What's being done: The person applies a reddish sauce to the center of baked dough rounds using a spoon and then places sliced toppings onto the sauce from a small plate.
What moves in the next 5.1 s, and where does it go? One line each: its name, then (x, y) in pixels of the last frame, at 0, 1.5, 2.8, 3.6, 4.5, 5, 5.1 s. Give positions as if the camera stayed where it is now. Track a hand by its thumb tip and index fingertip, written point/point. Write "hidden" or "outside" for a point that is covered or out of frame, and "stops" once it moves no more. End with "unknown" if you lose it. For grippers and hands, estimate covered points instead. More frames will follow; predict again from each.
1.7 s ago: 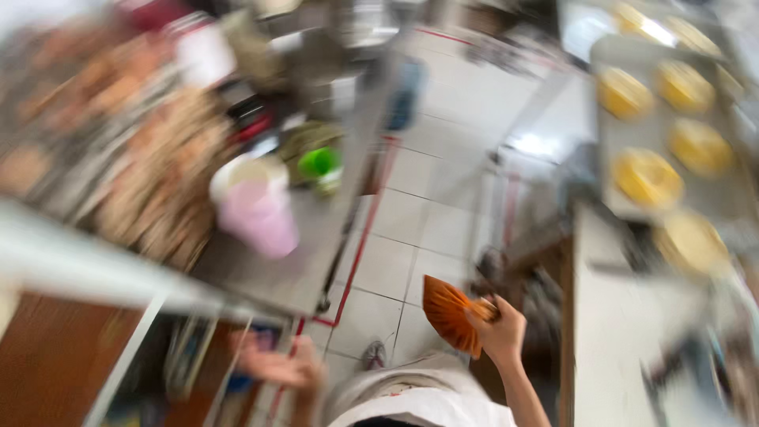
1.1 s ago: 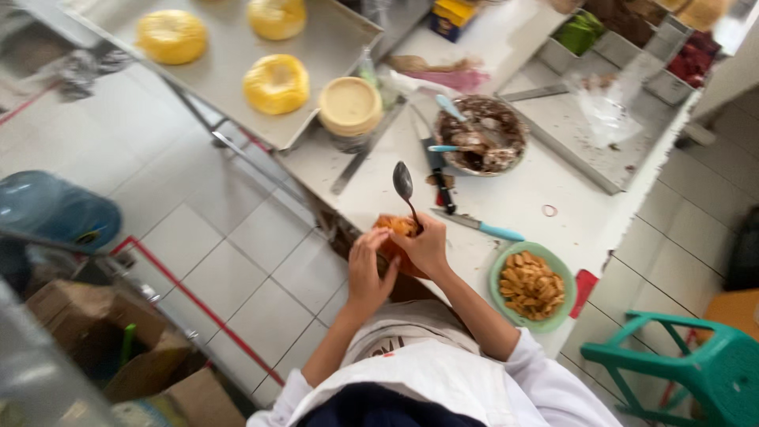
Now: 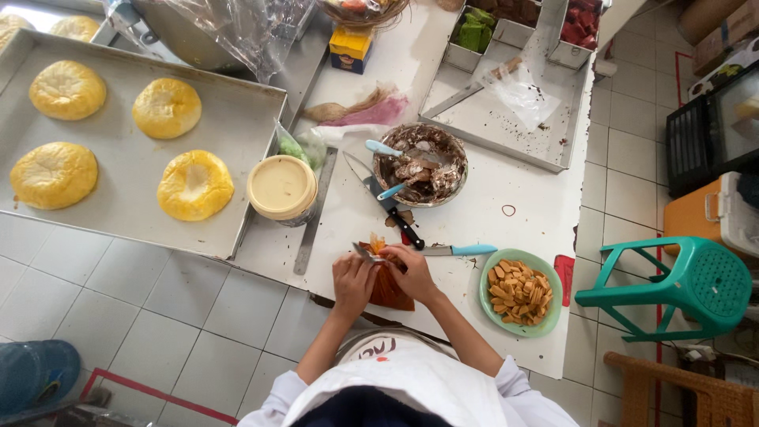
plastic bag of reddish sauce: (387, 282) (389, 286) (396, 293) (399, 279) (392, 277) (399, 273) (402, 271)
metal spoon: (372, 257) (378, 250) (377, 257) (388, 241) (395, 236) (434, 219) (448, 213)
left hand: (376, 265)/(373, 257) (379, 274)/(372, 267) (391, 285)/(389, 275) (394, 280)/(395, 264) (375, 255)/(374, 252) (390, 247)/(391, 241) (389, 244)/(390, 238)
right hand: (388, 263)/(383, 251) (387, 272)/(396, 263) (395, 281)/(399, 275) (402, 265)/(407, 262) (404, 259)/(406, 255) (418, 242)/(412, 233) (430, 235)/(422, 227)

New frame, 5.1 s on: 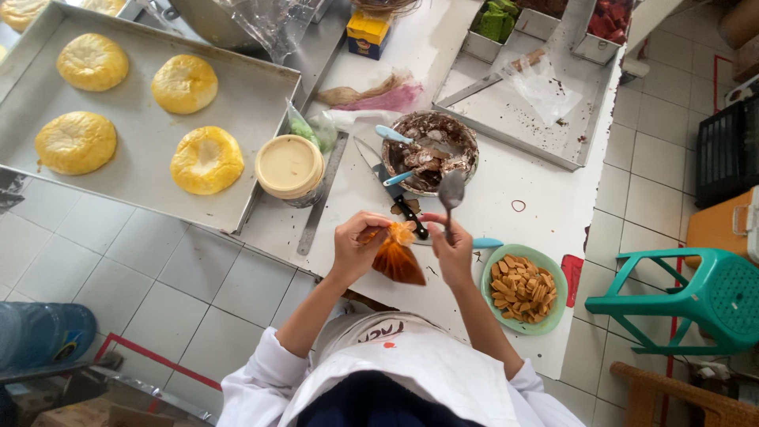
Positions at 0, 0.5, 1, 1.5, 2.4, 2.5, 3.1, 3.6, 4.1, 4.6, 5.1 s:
plastic bag of reddish sauce: (397, 257) (383, 251) (393, 251) (390, 255) (379, 244) (377, 243) (380, 231) (372, 225) (375, 237) stops
metal spoon: (449, 205) (465, 202) (447, 209) (427, 214) (413, 197) (409, 195) (429, 180) (417, 191) (390, 217) (384, 213) (421, 198)
left hand: (387, 230)/(388, 224) (384, 215)/(385, 209) (385, 217)/(386, 212) (393, 223)/(393, 218) (374, 220)/(366, 207) (369, 221)/(359, 204) (358, 218)/(348, 206) (373, 239)/(381, 246) (376, 244)/(379, 239) (365, 245)/(373, 236) (344, 246)/(353, 241)
right hand: (430, 226)/(423, 217) (443, 224)/(441, 215) (428, 233)/(425, 224) (402, 243)/(403, 230) (393, 219)/(395, 221) (391, 217)/(392, 220) (412, 200)/(409, 203) (401, 214)/(398, 215) (386, 240)/(385, 245) (380, 248)/(392, 240) (414, 216)/(415, 218)

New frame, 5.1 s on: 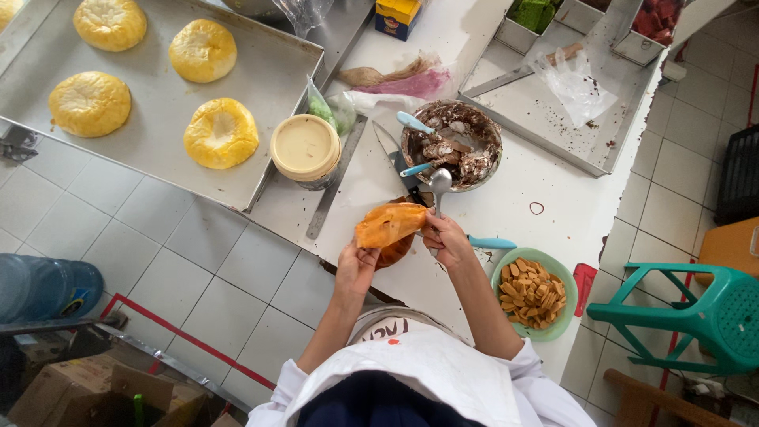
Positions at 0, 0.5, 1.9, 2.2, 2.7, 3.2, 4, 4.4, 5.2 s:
plastic bag of reddish sauce: (390, 230) (384, 234) (396, 234) (392, 233) (394, 233) (394, 236) (400, 234) (368, 255) (108, 255)
metal spoon: (439, 195) (421, 206) (454, 200) (462, 207) (422, 251) (412, 238) (428, 251) (410, 252) (195, 223)
left hand: (354, 237)/(364, 232) (340, 220)/(355, 217) (349, 228)/(364, 223) (346, 227)/(360, 220) (352, 228)/(367, 221) (354, 230)/(370, 223) (359, 230)/(375, 222) (327, 254)/(341, 242) (54, 278)/(65, 254)
right hand: (429, 213)/(430, 215) (422, 215)/(418, 220) (437, 210)/(432, 219) (473, 217)/(459, 232) (436, 262)/(440, 256) (423, 247)/(425, 242) (457, 255)/(449, 257) (441, 240)/(436, 247) (220, 199)/(218, 208)

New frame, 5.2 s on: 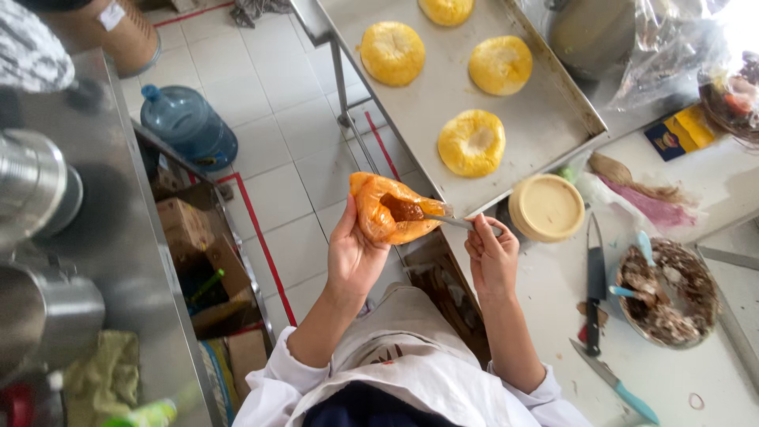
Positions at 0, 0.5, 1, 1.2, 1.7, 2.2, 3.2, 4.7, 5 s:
plastic bag of reddish sauce: (391, 210) (392, 86) (402, 77) (403, 73) (404, 77) (402, 79) stops
metal spoon: (444, 219) (444, 122) (438, 107) (443, 100) (497, 157) (489, 176) (487, 163) (469, 167) (476, 166)
left hand: (345, 199)/(366, 188) (354, 63)/(377, 54) (370, 50)/(391, 51) (372, 47)/(392, 46) (374, 47)/(393, 46) (370, 49)/(390, 51) (367, 52)/(386, 56) stops
right hand: (481, 218)/(472, 222) (477, 129)/(469, 133) (465, 115)/(456, 118) (471, 111)/(462, 112) (520, 178)/(510, 177) (507, 202)/(500, 199) (486, 185)/(490, 179) (470, 185)/(472, 182) (477, 185)/(479, 180)

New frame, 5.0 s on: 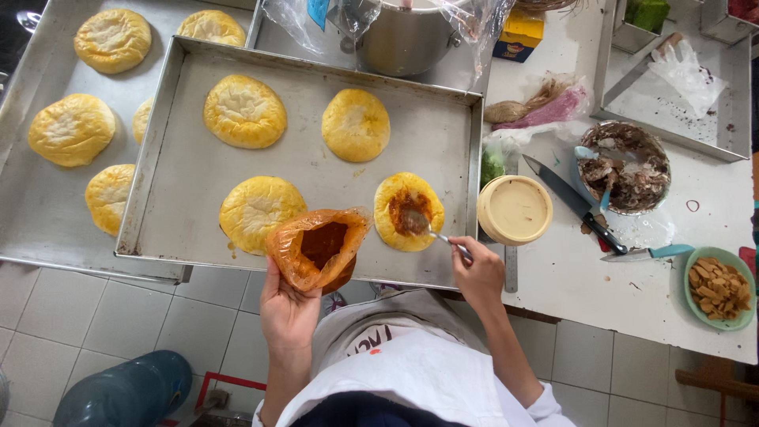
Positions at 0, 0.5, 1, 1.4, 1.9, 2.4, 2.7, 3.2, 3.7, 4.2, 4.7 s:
metal spoon: (435, 234) (431, 213) (433, 226) (438, 212) (431, 218) (424, 233) (422, 221) (423, 233) (427, 217) (428, 226) (391, 239)
right hand: (454, 249)/(450, 242) (448, 230)/(446, 222) (451, 238)/(450, 233) (457, 237)/(461, 235) (454, 234)/(455, 231) (443, 246)/(446, 250) (439, 231)/(442, 228) (441, 245)/(445, 250) (447, 231)/(451, 232) (443, 240)/(450, 244) (432, 242)/(428, 236)

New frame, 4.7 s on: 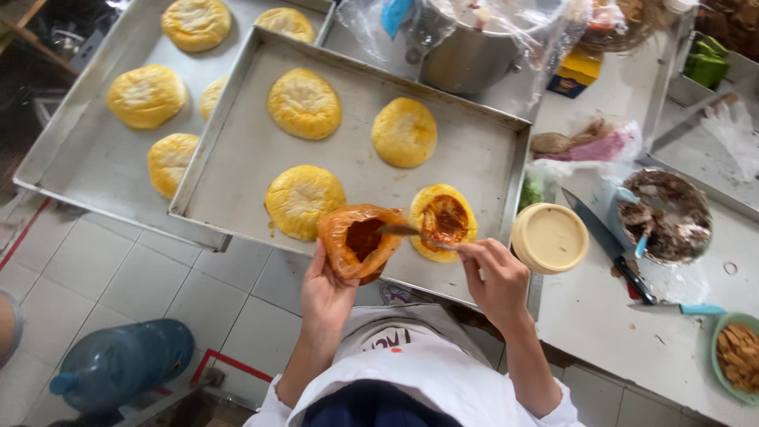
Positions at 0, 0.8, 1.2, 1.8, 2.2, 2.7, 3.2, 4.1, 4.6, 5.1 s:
metal spoon: (427, 238) (399, 233) (421, 217) (425, 130) (413, 141) (425, 130) (414, 136) (434, 149) (438, 136) (436, 163)
left hand: (315, 243)/(332, 226) (317, 249)/(333, 232) (313, 251)/(331, 236) stops
right hand: (467, 248)/(464, 241) (426, 224)/(426, 222) (455, 209)/(451, 208) (448, 138)/(448, 138) (436, 148)/(436, 146) (446, 138)/(446, 139) (433, 140)/(435, 138) (452, 155)/(452, 156) (457, 142)/(460, 142) (456, 171)/(458, 173)

